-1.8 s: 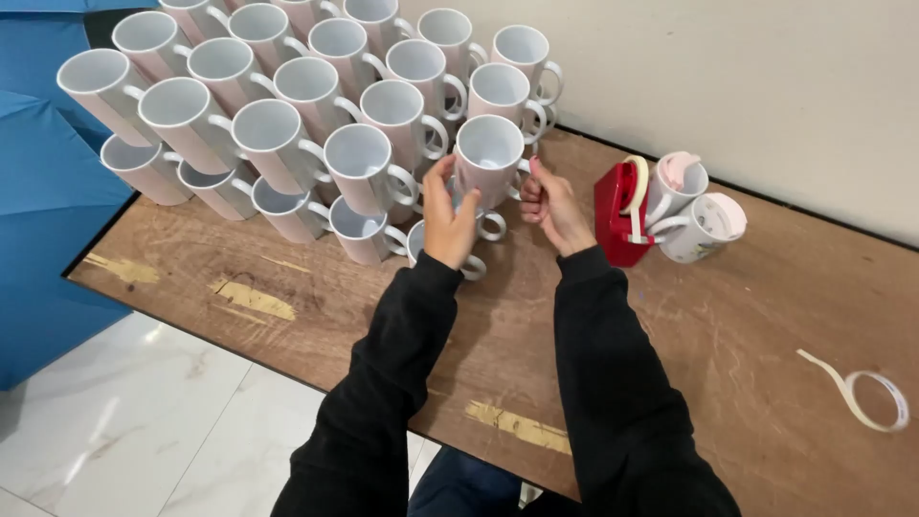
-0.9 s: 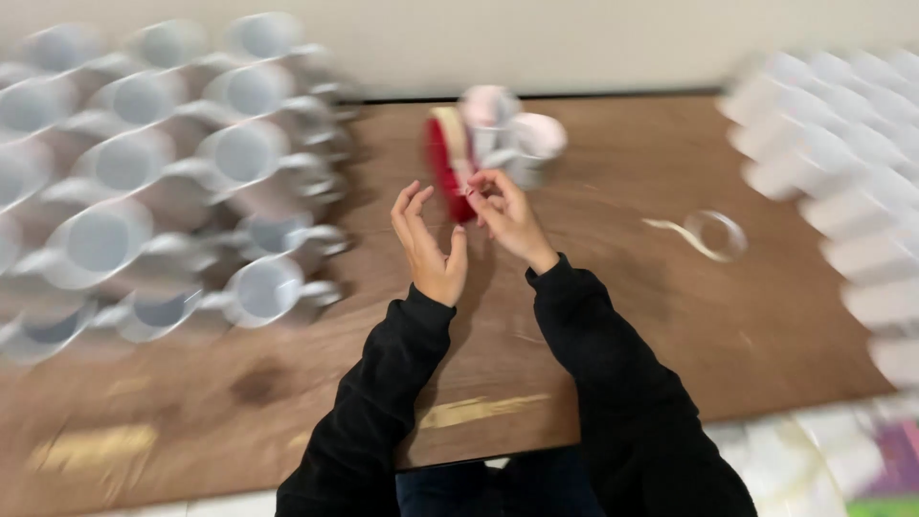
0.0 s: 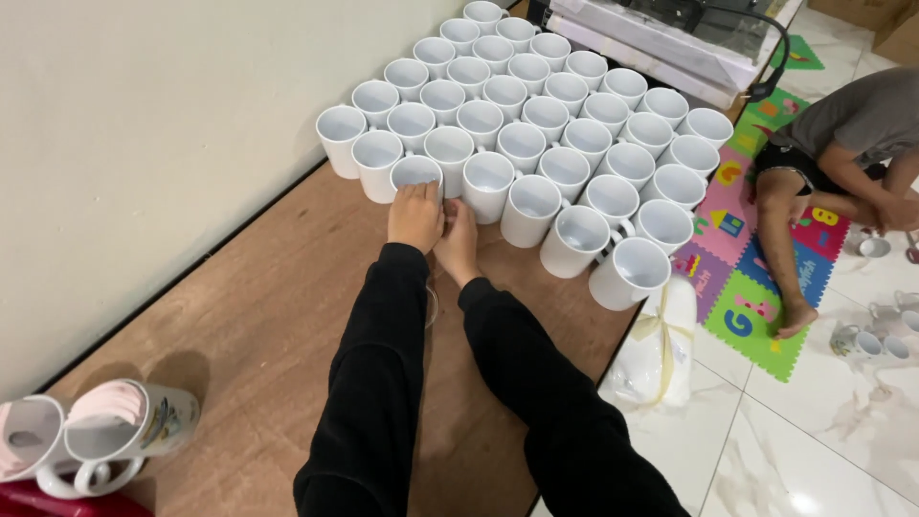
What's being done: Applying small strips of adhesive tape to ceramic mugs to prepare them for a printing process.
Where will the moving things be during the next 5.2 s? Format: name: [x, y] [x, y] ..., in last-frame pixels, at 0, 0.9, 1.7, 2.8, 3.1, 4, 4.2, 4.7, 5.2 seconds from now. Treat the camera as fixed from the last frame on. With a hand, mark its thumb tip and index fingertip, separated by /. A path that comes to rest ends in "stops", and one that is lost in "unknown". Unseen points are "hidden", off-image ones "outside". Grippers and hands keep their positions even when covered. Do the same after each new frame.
white ceramic mug: [416, 178] [242, 474] outside outside outside outside outside outside outside
left hand: [440, 211]/[435, 187] [263, 514]/[234, 496] outside outside outside outside outside outside outside
right hand: [424, 223]/[450, 201] [272, 502]/[243, 426] outside [11, 473]/[24, 464] outside/[6, 467] outside outside outside outside

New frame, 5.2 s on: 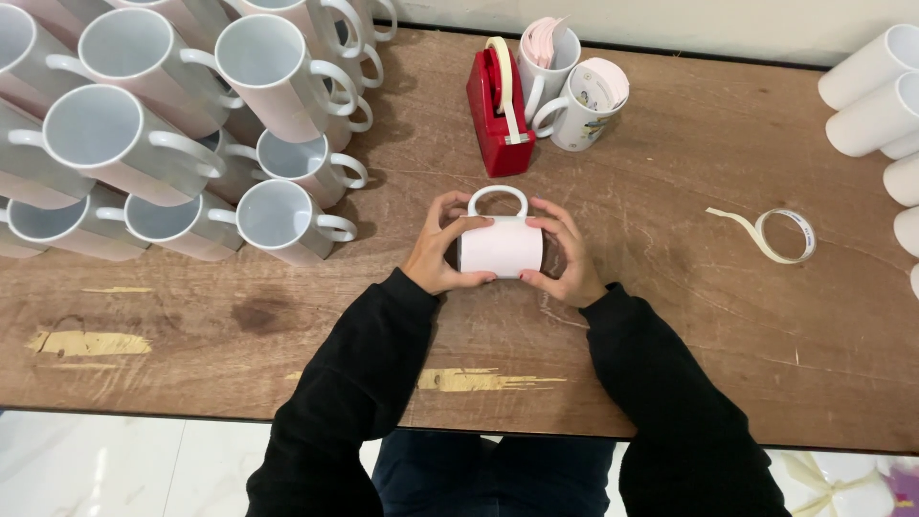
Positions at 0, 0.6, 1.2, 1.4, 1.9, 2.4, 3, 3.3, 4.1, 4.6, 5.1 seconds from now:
pink transfer paper: [501, 246] [502, 247] [498, 247] [497, 247] [498, 249] [493, 251] [479, 252] [485, 244] [496, 236] [495, 229] [495, 228]
small strip of tape: hidden hidden hidden [515, 142] [535, 151] [502, 224] hidden hidden hidden hidden hidden
small strip of tape: hidden hidden hidden hidden hidden hidden hidden hidden [516, 154] [540, 181] [497, 257]
left hand: [497, 279]/[490, 218] [499, 278]/[491, 219] [493, 281]/[488, 223] [491, 281]/[486, 223] [493, 281]/[486, 223] [492, 282]/[485, 224] [492, 282]/[486, 223] [490, 276]/[484, 219] [489, 267]/[481, 208] [491, 257]/[480, 204] [491, 257]/[482, 205]
right hand: [518, 277]/[529, 220] [524, 273]/[530, 216] [509, 129]/[510, 129] [514, 143]/[514, 144] [538, 151]/[538, 151] [505, 229]/[508, 219] [495, 238]/[493, 222] [493, 246]/[507, 250] [512, 150]/[513, 155] [542, 180]/[541, 173] [497, 249]/[512, 250]

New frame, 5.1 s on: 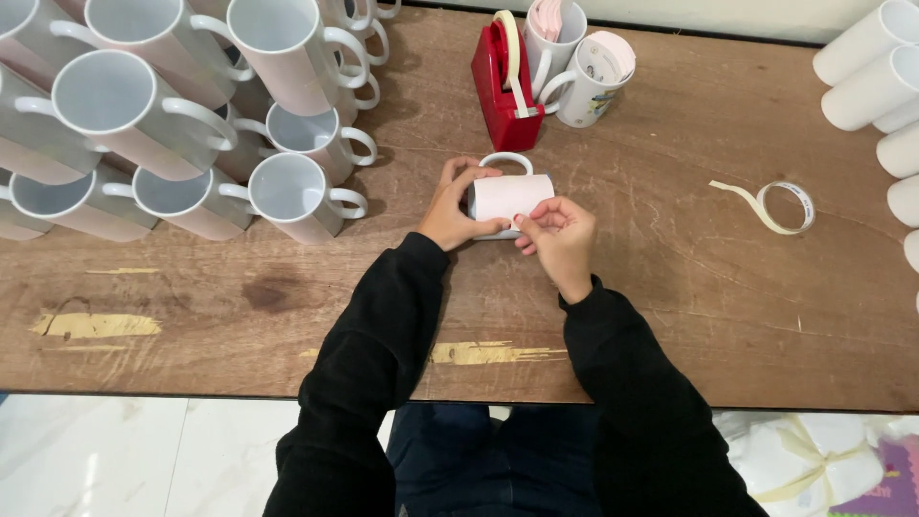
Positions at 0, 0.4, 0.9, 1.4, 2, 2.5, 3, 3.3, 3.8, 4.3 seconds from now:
white ceramic mug: [511, 204] [509, 206] [508, 210] [515, 230] [503, 185] [507, 213] [511, 211] [510, 210] [510, 215] [507, 224]
pink transfer paper: [513, 197] [509, 199] [508, 203] [515, 227] hidden hidden hidden hidden hidden hidden
left hand: [509, 226]/[499, 175] [510, 229]/[499, 176] [509, 233]/[499, 178] [513, 266]/[505, 197] [447, 161]/[473, 175] [496, 231]/[497, 216] [500, 232]/[501, 212] [498, 233]/[499, 209] [494, 235]/[496, 212] [480, 221]/[492, 211]
right hand: [515, 217]/[530, 217] [524, 207]/[548, 212] [511, 221]/[531, 209] [531, 230]/[575, 177] [520, 189]/[518, 181] [557, 192]/[557, 189] [622, 68]/[634, 69] [635, 58]/[637, 67] [568, 133]/[578, 145] [514, 216]/[517, 199]

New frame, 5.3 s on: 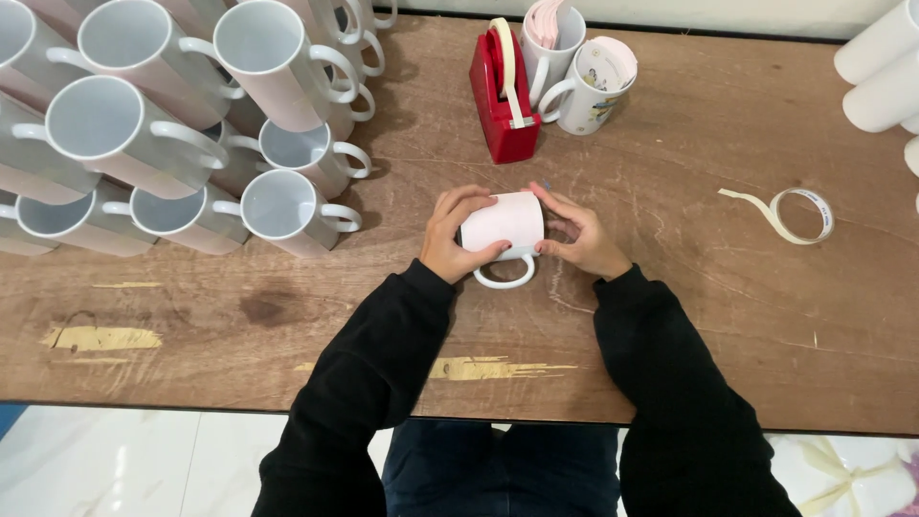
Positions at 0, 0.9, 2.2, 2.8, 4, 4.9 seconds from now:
small strip of tape: hidden hidden [526, 151] [501, 198] hidden hidden
left hand: [510, 243]/[496, 200] [511, 243]/[495, 200] [509, 248]/[492, 206] [509, 252]/[493, 210] [508, 232]/[480, 186] [507, 229]/[479, 186]
right hand: [531, 248]/[532, 187] [532, 253]/[531, 183] [534, 149]/[530, 148] [504, 202]/[505, 195] [516, 115]/[517, 110] [537, 165]/[535, 162]

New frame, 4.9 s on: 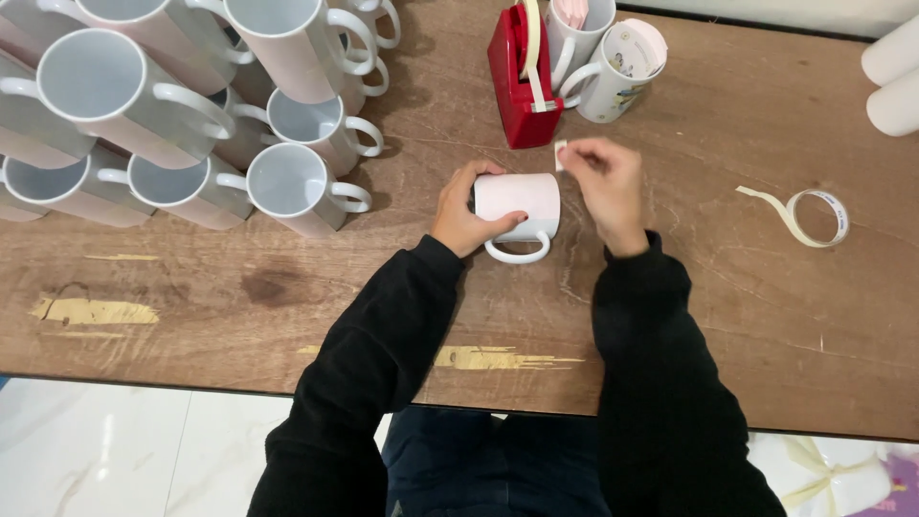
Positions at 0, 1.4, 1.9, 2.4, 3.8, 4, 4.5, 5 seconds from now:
white ceramic mug: [517, 207] [514, 210] [514, 212] [514, 206] [264, 109] stops
small strip of tape: [560, 155] [526, 221] hidden hidden hidden hidden hidden hidden
left hand: [526, 219]/[499, 172] [522, 218]/[500, 180] [523, 226]/[497, 181] [505, 222]/[483, 156] [334, 165]/[256, 133] [553, 178]/[539, 129] outside outside
right hand: [561, 153]/[559, 150] [526, 205]/[526, 189] [519, 252]/[528, 195] [518, 255]/[518, 248] [388, 143]/[398, 109] [571, 178]/[585, 141] outside outside

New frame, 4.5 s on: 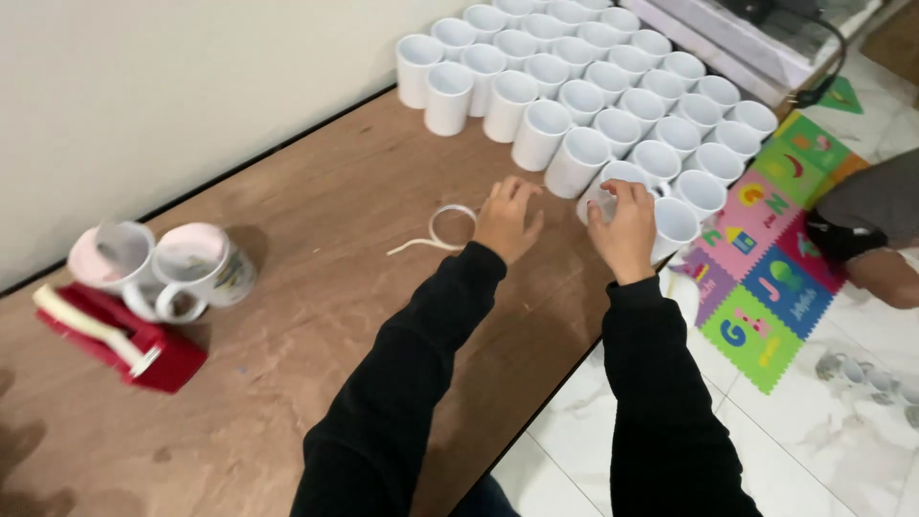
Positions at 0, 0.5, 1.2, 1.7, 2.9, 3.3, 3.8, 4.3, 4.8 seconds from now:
thin tape roll with loose tail: [454, 227] [454, 227] [454, 227] [456, 225] [275, 298] [371, 292] [452, 184] stops
bunch of four white mugs: [615, 172] [615, 172] [605, 175] [608, 161] [324, 196] stops
pair of white mugs: [684, 213] [684, 213] [684, 213] [684, 213] [684, 213] [684, 213] [662, 230] [651, 239] [649, 239]
left hand: [537, 214]/[537, 194] [572, 165]/[580, 140] [594, 211]/[596, 192] [489, 256]/[481, 230] [307, 311]/[297, 303] [387, 318]/[387, 307] [470, 189]/[476, 182] [568, 110]/[584, 102] [563, 114]/[566, 119]
right hand: [594, 206]/[605, 189] [622, 180]/[601, 142] [603, 183]/[591, 181] [617, 174]/[596, 173] [325, 207]/[300, 203] [533, 196]/[532, 173] [673, 239]/[676, 194] [659, 222]/[663, 215] [676, 221]/[665, 207]

